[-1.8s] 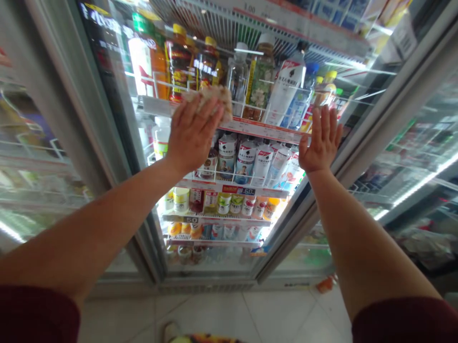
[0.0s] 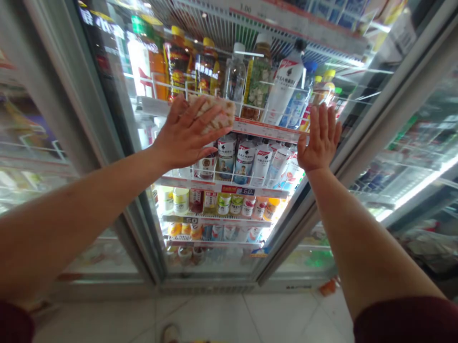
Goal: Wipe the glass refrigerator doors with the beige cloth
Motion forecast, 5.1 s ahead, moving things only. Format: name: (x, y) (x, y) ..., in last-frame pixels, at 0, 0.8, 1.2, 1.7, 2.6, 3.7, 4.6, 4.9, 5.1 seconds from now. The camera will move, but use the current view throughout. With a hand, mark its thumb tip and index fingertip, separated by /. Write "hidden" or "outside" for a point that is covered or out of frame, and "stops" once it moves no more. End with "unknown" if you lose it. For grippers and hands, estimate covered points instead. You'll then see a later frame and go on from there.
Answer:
beige patterned cloth: (215, 112) (212, 103) (206, 96) (225, 120) (259, 122) (239, 35) (176, 119) (155, 112) (208, 151)
left hand: (218, 147)/(224, 124) (222, 145)/(226, 116) (220, 138)/(224, 110) (222, 149)/(232, 130) (253, 147)/(271, 129) (247, 95)/(259, 53) (195, 159)/(191, 123) (187, 154)/(176, 117) (204, 173)/(216, 154)

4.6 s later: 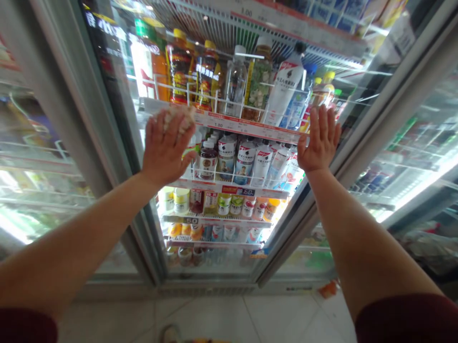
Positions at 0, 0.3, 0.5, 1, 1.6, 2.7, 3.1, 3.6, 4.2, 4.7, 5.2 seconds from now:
beige patterned cloth: (177, 120) (157, 113) (209, 151) (249, 156) (272, 120) (207, 159) (178, 174) (155, 177) (132, 124) (143, 64) (175, 53)
left hand: (196, 159)/(193, 124) (188, 154)/(178, 118) (205, 173)/(217, 155) (238, 175)/(259, 165) (266, 153)/(282, 129) (206, 177)/(216, 165) (189, 190)/(193, 176) (176, 193)/(171, 173) (163, 149)/(150, 124) (174, 112)/(163, 74) (195, 105)/(192, 66)

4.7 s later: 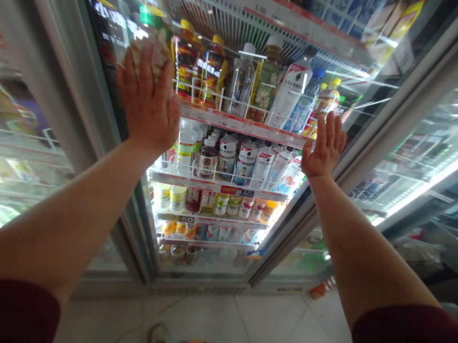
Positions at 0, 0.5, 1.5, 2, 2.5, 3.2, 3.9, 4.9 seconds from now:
beige patterned cloth: (149, 55) (184, 47) (241, 82) (282, 138) (270, 173) (224, 149) (185, 158) (130, 40)
left hand: (178, 108)/(169, 68) (200, 102)/(201, 61) (245, 122)/(254, 93) (270, 163)/(291, 140) (256, 188)/(276, 181) (219, 173)/(235, 158) (186, 178)/(197, 165) (168, 95)/(156, 54)

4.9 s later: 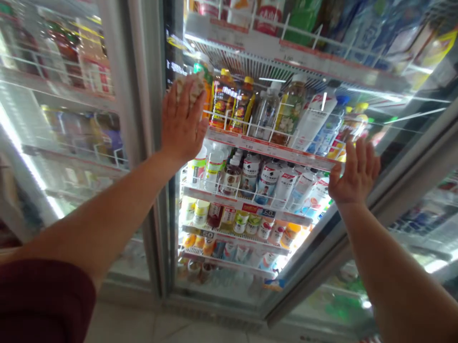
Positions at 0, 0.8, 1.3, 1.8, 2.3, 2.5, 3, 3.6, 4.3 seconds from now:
beige patterned cloth: (190, 91) (246, 22) (314, 77) (346, 137) (345, 147) (333, 150) (331, 150) (342, 128) (303, 170)
left hand: (210, 126)/(205, 97) (264, 68)/(265, 31) (319, 118)/(333, 75) (345, 163)/(363, 132) (328, 188)/(354, 167) (263, 155)/(276, 133) (227, 139)/(228, 113) stops
right hand: (333, 167)/(348, 144) (332, 165)/(346, 143) (332, 165)/(346, 142) (330, 168)/(348, 144) (334, 168)/(353, 145) (335, 167)/(342, 147) (322, 169)/(333, 146) (324, 151)/(332, 125) (306, 180)/(303, 162)

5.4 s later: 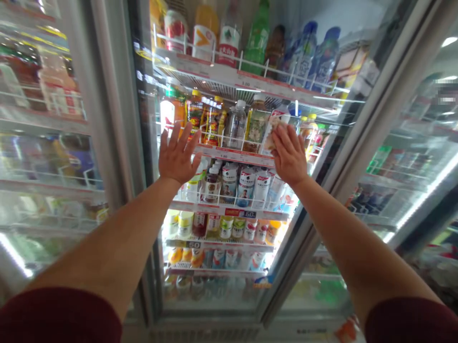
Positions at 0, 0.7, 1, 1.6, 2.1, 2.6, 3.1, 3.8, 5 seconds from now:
beige patterned cloth: (278, 135) (266, 141) (257, 159) (268, 149) (245, 147) (218, 178) (247, 169) (309, 159) (297, 171)
right hand: (274, 152)/(270, 132) (271, 155)/(263, 137) (263, 171)/(248, 159) (268, 163)/(262, 146) (247, 168)/(239, 150) (229, 186)/(211, 175) (251, 180)/(241, 169) (301, 173)/(302, 157) (285, 185)/(294, 169)

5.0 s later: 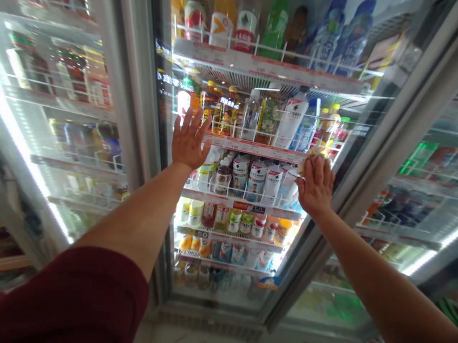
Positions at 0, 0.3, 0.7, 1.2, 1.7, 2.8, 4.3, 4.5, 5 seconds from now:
beige patterned cloth: (311, 165) (286, 172) (287, 138) (255, 149) (234, 158) (225, 130) (275, 95) (247, 105) (271, 103)
right hand: (298, 180)/(309, 162) (281, 185)/(286, 165) (272, 160)/(281, 137) (253, 168)/(250, 146) (240, 170)/(227, 152) (230, 148)/(218, 127) (268, 118)/(270, 88) (252, 130)/(240, 104) (267, 127)/(262, 101)

